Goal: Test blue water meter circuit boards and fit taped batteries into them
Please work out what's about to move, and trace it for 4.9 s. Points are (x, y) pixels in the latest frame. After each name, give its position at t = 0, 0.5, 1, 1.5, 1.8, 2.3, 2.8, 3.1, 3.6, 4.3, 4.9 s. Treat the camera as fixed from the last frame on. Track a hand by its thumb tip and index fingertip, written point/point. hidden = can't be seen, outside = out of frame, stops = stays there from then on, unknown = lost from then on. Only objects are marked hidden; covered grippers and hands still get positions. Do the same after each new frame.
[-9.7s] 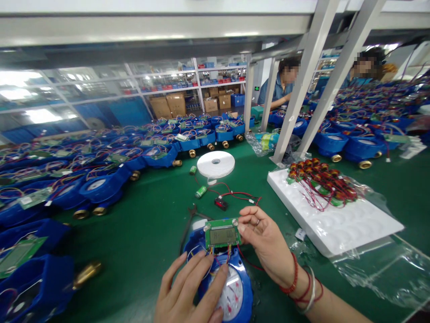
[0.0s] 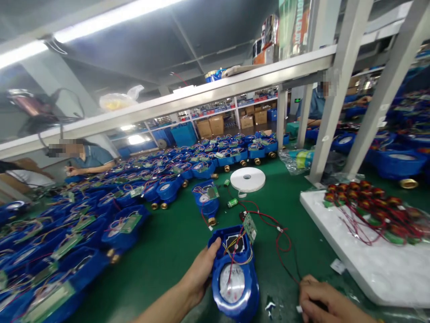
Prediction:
blue water meter with circuit board: (234, 272) (238, 272) (240, 272) (243, 276) (244, 268) (241, 266) (237, 256) (237, 255) (240, 260) (240, 257) (239, 256)
left hand: (222, 240)/(229, 250) (221, 255)/(225, 242) (247, 230)/(244, 223) (236, 222)/(239, 225) (252, 250)/(253, 238) (239, 268)/(251, 252) (263, 303)/(274, 297) (257, 283)/(263, 280) (250, 280)/(260, 278) (258, 285)/(262, 297) (262, 289)/(259, 306)

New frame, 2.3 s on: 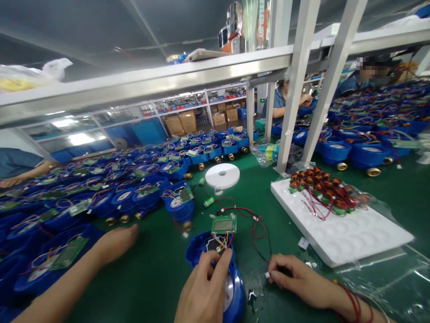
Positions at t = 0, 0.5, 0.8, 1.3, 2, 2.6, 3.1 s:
blue water meter with circuit board: (220, 272) (216, 264) (215, 263) (219, 267) (219, 264) (218, 263) (216, 262)
red and black test cable with switch and battery: (255, 222) (252, 227) stops
left hand: (219, 275)/(230, 254) (246, 311)/(256, 299) (238, 288)/(244, 283) (231, 286)/(241, 281) (239, 290)/(243, 303) (244, 293)/(241, 313) (243, 292)/(242, 309)
right hand: (270, 273)/(272, 284) (258, 274)/(260, 286) (257, 283)/(260, 299) (256, 282)/(262, 299) (257, 280)/(261, 296) (254, 291)/(260, 300) (254, 291)/(260, 300)

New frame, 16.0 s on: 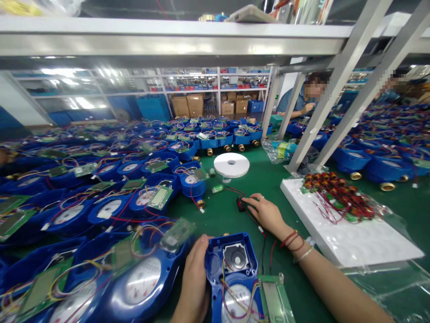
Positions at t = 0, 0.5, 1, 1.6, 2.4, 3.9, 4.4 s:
blue water meter with circuit board: (235, 283) (239, 274) (240, 273) (241, 276) (238, 271) stops
red and black test cable with switch and battery: (245, 205) (249, 207) (249, 207) (249, 207) (246, 204) (260, 203) (266, 200)
right hand: (249, 207)/(243, 200) (266, 200)/(262, 194) (271, 203)/(266, 199) (271, 203)/(266, 199) (239, 208)/(245, 204) (262, 214)/(260, 203) (266, 199)/(268, 196)

